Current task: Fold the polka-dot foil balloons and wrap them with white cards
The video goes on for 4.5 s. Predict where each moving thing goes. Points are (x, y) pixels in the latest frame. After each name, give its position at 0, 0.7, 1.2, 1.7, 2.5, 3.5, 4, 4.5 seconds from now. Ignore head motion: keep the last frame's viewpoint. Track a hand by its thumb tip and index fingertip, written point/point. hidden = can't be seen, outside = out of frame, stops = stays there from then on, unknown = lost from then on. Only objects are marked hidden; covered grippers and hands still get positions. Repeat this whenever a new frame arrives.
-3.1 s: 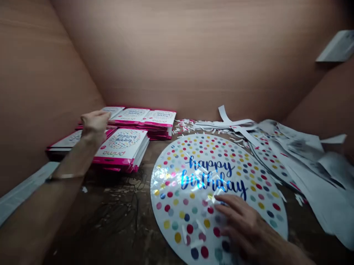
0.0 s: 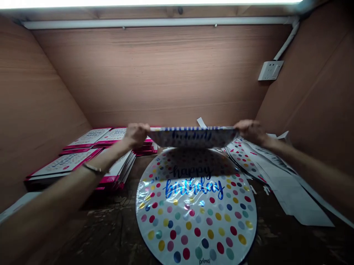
polka-dot foil balloon: (192, 136) (200, 182) (202, 218) (195, 209) (199, 210) (173, 200) (185, 218) (180, 221)
left hand: (146, 132)/(146, 134) (146, 180)/(149, 178) outside/(218, 252) (186, 219)/(186, 222) (190, 227)/(188, 229) (138, 203)/(145, 195) (182, 236)/(179, 201) outside/(192, 260)
right hand: (238, 129)/(235, 130) (269, 226)/(255, 221) (256, 228)/(239, 224) (164, 186)/(163, 180) (171, 184)/(172, 178) outside (168, 212)/(159, 207) (178, 185)/(174, 175)

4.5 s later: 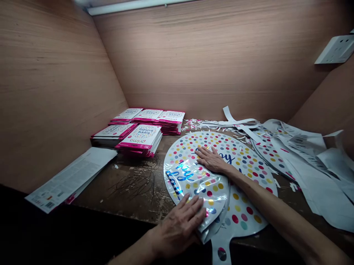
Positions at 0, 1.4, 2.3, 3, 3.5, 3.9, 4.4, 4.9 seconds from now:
polka-dot foil balloon: (196, 188) (205, 161) (201, 161) (207, 185) (223, 167) (233, 170) (246, 174) (245, 173)
white and pink card sleeve: (75, 176) (75, 176) (75, 176) (64, 180) (65, 170) (200, 183) (194, 182) (192, 182)
left hand: (198, 239)/(207, 212) (188, 156)/(186, 161) (195, 147)/(193, 149) (101, 187)/(92, 173) (53, 201)/(67, 182) (210, 209)/(204, 196) (231, 202)/(216, 194) (229, 201)/(217, 195)
right hand: (198, 161)/(194, 153) (205, 162)/(202, 162) (203, 161)/(203, 149) (210, 181)/(212, 181) (226, 161)/(227, 160) unknown

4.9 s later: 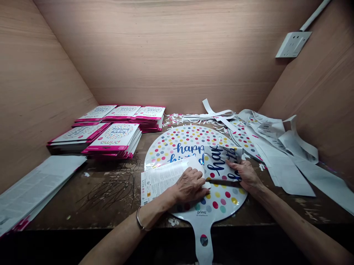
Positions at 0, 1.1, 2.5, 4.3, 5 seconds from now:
polka-dot foil balloon: (222, 163) (209, 170) (205, 175) hidden hidden
white and pink card sleeve: (171, 180) (167, 183) (170, 182) (171, 171) (173, 173)
left hand: (210, 192)/(199, 188) (210, 193)/(202, 190) (209, 197)/(203, 195) (166, 180)/(167, 165) (198, 209)/(193, 177)
right hand: (225, 161)/(225, 159) (212, 167)/(214, 167) (204, 179)/(194, 175) unknown

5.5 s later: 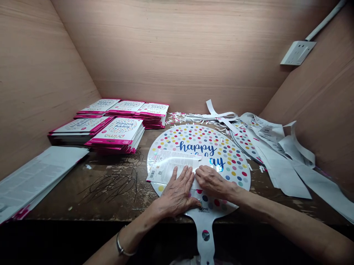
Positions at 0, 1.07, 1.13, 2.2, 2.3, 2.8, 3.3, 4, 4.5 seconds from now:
white and pink card sleeve: (177, 169) (175, 170) (176, 170) (189, 177) (192, 179) (189, 185) (185, 179) (183, 176) (182, 174)
right hand: (201, 178)/(198, 180) (200, 173)/(198, 175) (199, 171)/(199, 174) unknown

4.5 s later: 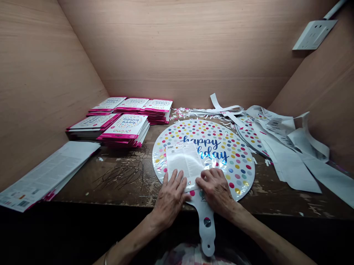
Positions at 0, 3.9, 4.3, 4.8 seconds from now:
white and pink card sleeve: (184, 166) (131, 101) stops
left hand: (188, 196)/(188, 182) (201, 172)/(203, 160) (202, 171)/(204, 160) (181, 178)/(186, 177)
right hand: (200, 185)/(199, 186) (239, 216)/(232, 203) (203, 198)/(202, 198) (209, 167)/(211, 173)

